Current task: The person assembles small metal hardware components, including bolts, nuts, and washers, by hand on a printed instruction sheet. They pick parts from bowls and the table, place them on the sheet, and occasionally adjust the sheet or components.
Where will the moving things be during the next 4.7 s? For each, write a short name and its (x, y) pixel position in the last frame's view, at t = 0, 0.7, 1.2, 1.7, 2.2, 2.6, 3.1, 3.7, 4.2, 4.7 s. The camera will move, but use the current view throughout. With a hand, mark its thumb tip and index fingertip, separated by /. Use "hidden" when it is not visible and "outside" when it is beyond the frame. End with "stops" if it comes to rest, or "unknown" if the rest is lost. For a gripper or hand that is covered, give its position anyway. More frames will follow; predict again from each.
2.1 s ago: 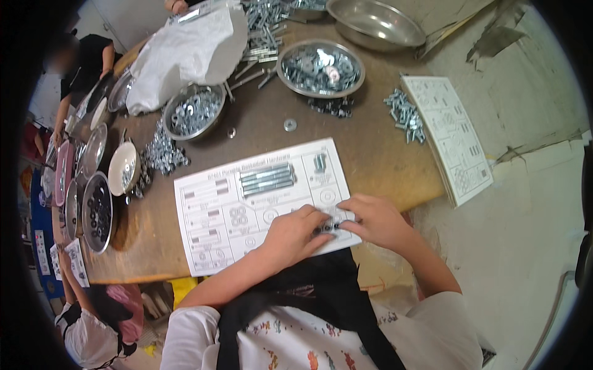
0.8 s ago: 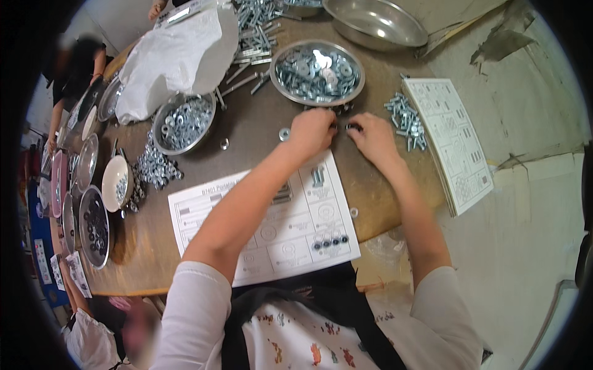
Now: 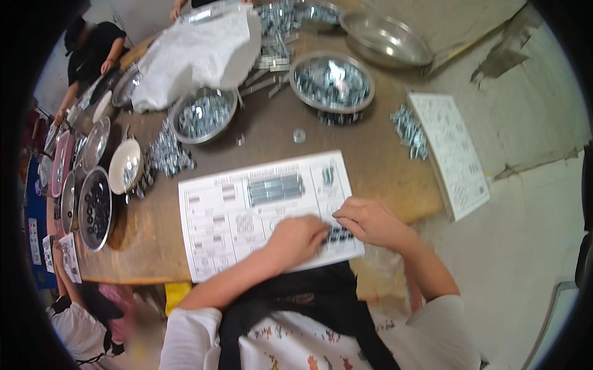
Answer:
stack of large flat washers: hidden (330, 89) (354, 91) (322, 137) (336, 260) (334, 261) (331, 207) hidden hidden hidden
left hand: (324, 236)/(325, 230) (313, 235)/(319, 231) (312, 217)/(319, 210) (307, 129)/(323, 123) (328, 246)/(345, 251) (326, 244)/(345, 251) (332, 283)/(347, 284) (162, 177)/(181, 188) (182, 175)/(186, 183) (180, 173)/(182, 186)
right hand: (343, 220)/(339, 216) (331, 91)/(334, 90) (353, 91)/(357, 92) (335, 142)/(337, 138) (343, 264)/(342, 247) (341, 267)/(338, 248) (340, 213)/(342, 206) (192, 171)/(196, 171) (135, 130)/(130, 131) (141, 132)/(140, 127)

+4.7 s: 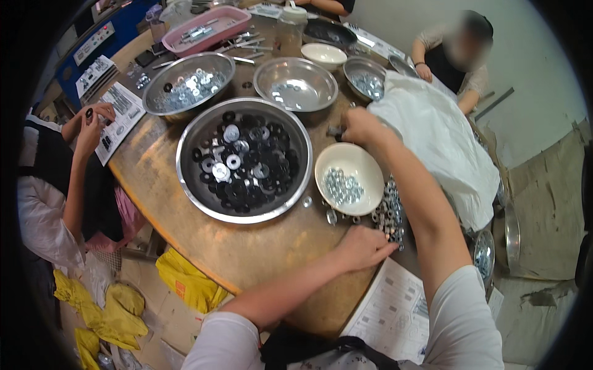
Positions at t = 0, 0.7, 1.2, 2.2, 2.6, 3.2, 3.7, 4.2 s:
pair of medium hex bolts: (335, 131) (373, 313) (377, 321) stops
stack of small flat washers: hidden hidden hidden hidden (423, 212) (429, 230) (401, 317) (400, 330)
left hand: (394, 247)/(375, 250) (387, 263)/(376, 265) (362, 313)/(370, 306) (360, 323)/(372, 310) (356, 258)/(359, 251) (351, 253)/(351, 247) (404, 303)/(403, 300) (404, 317)/(402, 313)
right hand: (346, 136)/(347, 129) (381, 312)/(383, 303) (376, 328)/(384, 323) (376, 325)/(383, 315) (422, 212)/(421, 207) (425, 234)/(427, 233) (399, 322)/(411, 303) (397, 334)/(408, 309)

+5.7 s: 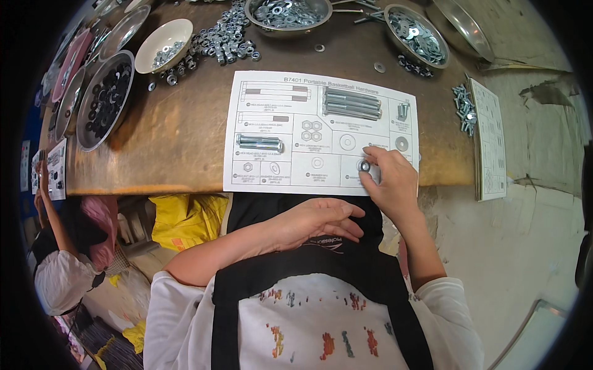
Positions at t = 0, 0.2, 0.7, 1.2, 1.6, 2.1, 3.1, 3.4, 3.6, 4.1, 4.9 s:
pair of silver lock nuts: hidden hidden hidden (253, 61) (255, 59) (257, 60) (314, 125) (318, 125) (314, 126) (309, 126) (309, 126)
pair of silver lock nuts: hidden hidden hidden hidden (224, 64) (224, 67) (285, 103) (314, 141) (311, 140) stops
left hand: (349, 207)/(361, 216) (348, 206)/(360, 216) (240, 72)/(248, 74) (239, 67)/(239, 63) (225, 75)/(226, 65) (225, 76)/(221, 76) (280, 112)/(288, 99) (302, 156)/(312, 136) (302, 149)/(308, 118) (232, 96)/(230, 91) (168, 59)/(168, 58)
right hand: (367, 172)/(369, 151) (365, 172)/(365, 152) (299, 74)/(295, 70) (256, 67)/(259, 61) (259, 61)/(266, 57) (260, 67)/(261, 59) (319, 135)/(318, 120) (327, 153)/(324, 125) (323, 151)/(322, 124) (334, 146)/(333, 121) (274, 138)/(265, 123)

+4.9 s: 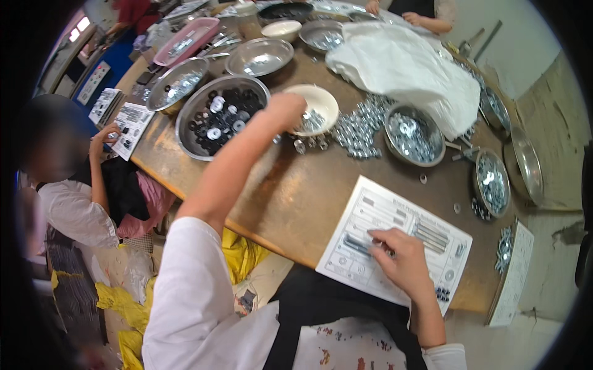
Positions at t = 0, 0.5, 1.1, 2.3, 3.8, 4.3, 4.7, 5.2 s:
bunch of curved silver washers: hidden hidden hidden (300, 174) (296, 183) (297, 192) (296, 189) (302, 188)
left hand: (295, 118)/(295, 115) (335, 262)/(335, 256) (338, 270)/(338, 257) (293, 177)/(296, 171) (280, 151)/(279, 149) (290, 186)/(290, 175) (286, 187)/(286, 177) (292, 187)/(294, 181)
right hand: (376, 250)/(374, 236) (409, 256)/(410, 245) (407, 261)/(409, 250) (307, 169)/(304, 171) (307, 182)/(311, 171) (309, 179)/(310, 175) (301, 197)/(304, 190) (300, 195)/(302, 186)

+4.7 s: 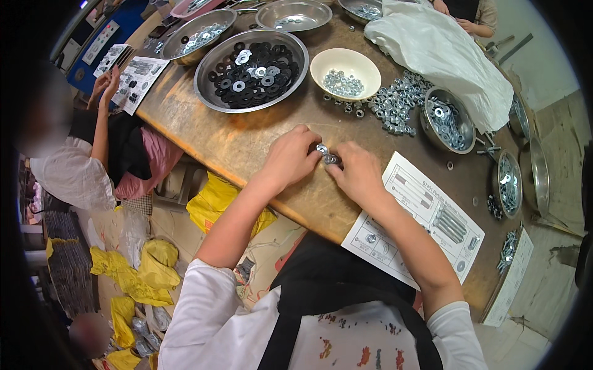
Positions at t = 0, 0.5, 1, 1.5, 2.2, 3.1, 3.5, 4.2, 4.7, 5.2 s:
printed hardware instruction sheet: (415, 227) (415, 227) (415, 227) (415, 227) (415, 227) (415, 227) (415, 227) (415, 227) (415, 227) (365, 225)
pair of dark lock nuts: hidden hidden hidden (435, 283) (435, 283) (435, 283) (435, 283) (435, 283) (435, 283) (405, 282)
pair of dark lock nuts: hidden hidden hidden (442, 288) (442, 288) (442, 288) (442, 288) (442, 288) (442, 288) (413, 289)
stack of large flat washers: (461, 265) (461, 265) (461, 265) (461, 265) (461, 265) (461, 265) (461, 265) (461, 265) (461, 265) (425, 268)
pair of medium hex bolts: (386, 223) (386, 223) (386, 223) (386, 223) (386, 223) (386, 223) (386, 223) (386, 223) (386, 223) (304, 197)
stack of small flat washers: hidden hidden hidden hidden hidden hidden hidden (389, 271) (382, 269) (376, 268)
pair of silver lock nuts: (421, 230) (421, 230) (421, 230) (421, 230) (421, 230) (421, 230) (421, 230) (421, 230) (421, 230) (356, 211)
pair of silver lock nuts: (416, 238) (416, 238) (416, 238) (416, 238) (416, 238) (416, 238) (416, 238) (416, 238) (416, 238) (348, 220)
small silver nut: (371, 239) (371, 239) (371, 239) (371, 239) (371, 239) hidden hidden hidden hidden (283, 210)
bunch of curved silver washers: (327, 154) (332, 155) (343, 155) (409, 260) (382, 249) (374, 248) (374, 248) (321, 234) (306, 225) (302, 225)
single curved silver washer: hidden hidden hidden hidden hidden hidden (368, 224) (326, 239) (312, 229) (307, 229)
left hand: (316, 151)/(316, 140) (320, 152)/(323, 147) (333, 151)/(336, 137) (329, 178)/(334, 168) (300, 29)/(296, 33) (304, 13)/(303, 10) (357, 227)/(360, 217) (310, 240)/(316, 221) (292, 227)/(300, 210) (257, 208)/(260, 204)
right hand: (331, 165)/(335, 158) (330, 162)/(333, 152) (342, 158)/(343, 148) (405, 265)/(410, 256) (389, 259)/(395, 253) (414, 249)/(418, 246) (360, 232)/(368, 216) (329, 249)/(337, 238) (333, 241)/(342, 228) (462, 235)/(464, 229)

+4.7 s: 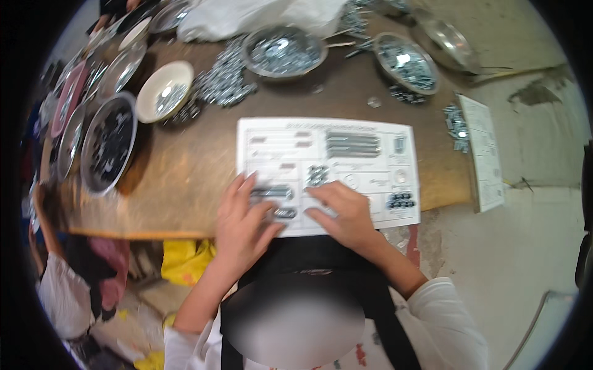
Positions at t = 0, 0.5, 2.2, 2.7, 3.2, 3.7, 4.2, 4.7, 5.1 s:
printed hardware instruction sheet: (329, 178) (329, 178) (205, 196) (80, 148) stops
row of four dark lock nuts: (401, 203) (398, 207) (245, 219) (200, 247) hidden hidden hidden hidden hidden
pair of dark lock nuts: (396, 196) (392, 199) (237, 214) (195, 240) hidden hidden hidden hidden hidden
pair of dark lock nuts: (407, 195) (403, 199) (249, 211) (205, 241) hidden hidden hidden hidden hidden
stack of large flat washers: (401, 177) (399, 178) (240, 188) (201, 219) hidden hidden hidden hidden hidden
pair of medium hex bolts: (272, 192) (266, 192) (141, 221) (122, 216) hidden hidden hidden hidden hidden
stack of small flat washers: (367, 203) (361, 205) (209, 222) (173, 240) hidden hidden hidden hidden hidden
pair of silver lock nuts: (318, 170) (313, 172) (167, 198) (143, 207) hidden hidden hidden hidden hidden
pair of silver lock nuts: (317, 180) (313, 184) (167, 209) (143, 215) hidden hidden hidden hidden hidden
small silver nut: hidden (259, 215) (136, 241) (117, 236) hidden hidden hidden hidden hidden
bunch of curved silver washers: (284, 213) (279, 216) (152, 239) (129, 238) hidden hidden hidden hidden hidden
bunch of long hex bolts: hidden hidden hidden hidden (399, 55) (399, 55) (380, 48) (381, 51) hidden
left hand: (274, 223)/(269, 205) (234, 230)/(233, 225) (181, 261)/(187, 253) (261, 249)/(267, 256) (407, 138)/(398, 140) (415, 142)/(411, 143) stops
right hand: (313, 209)/(312, 195) (409, 134)/(407, 129) (252, 136)/(246, 135) (351, 105)/(343, 93) (420, 90)/(417, 85) (408, 52)/(404, 48) (389, 67)/(381, 55) (383, 55)/(380, 51) (367, 47)/(360, 39)

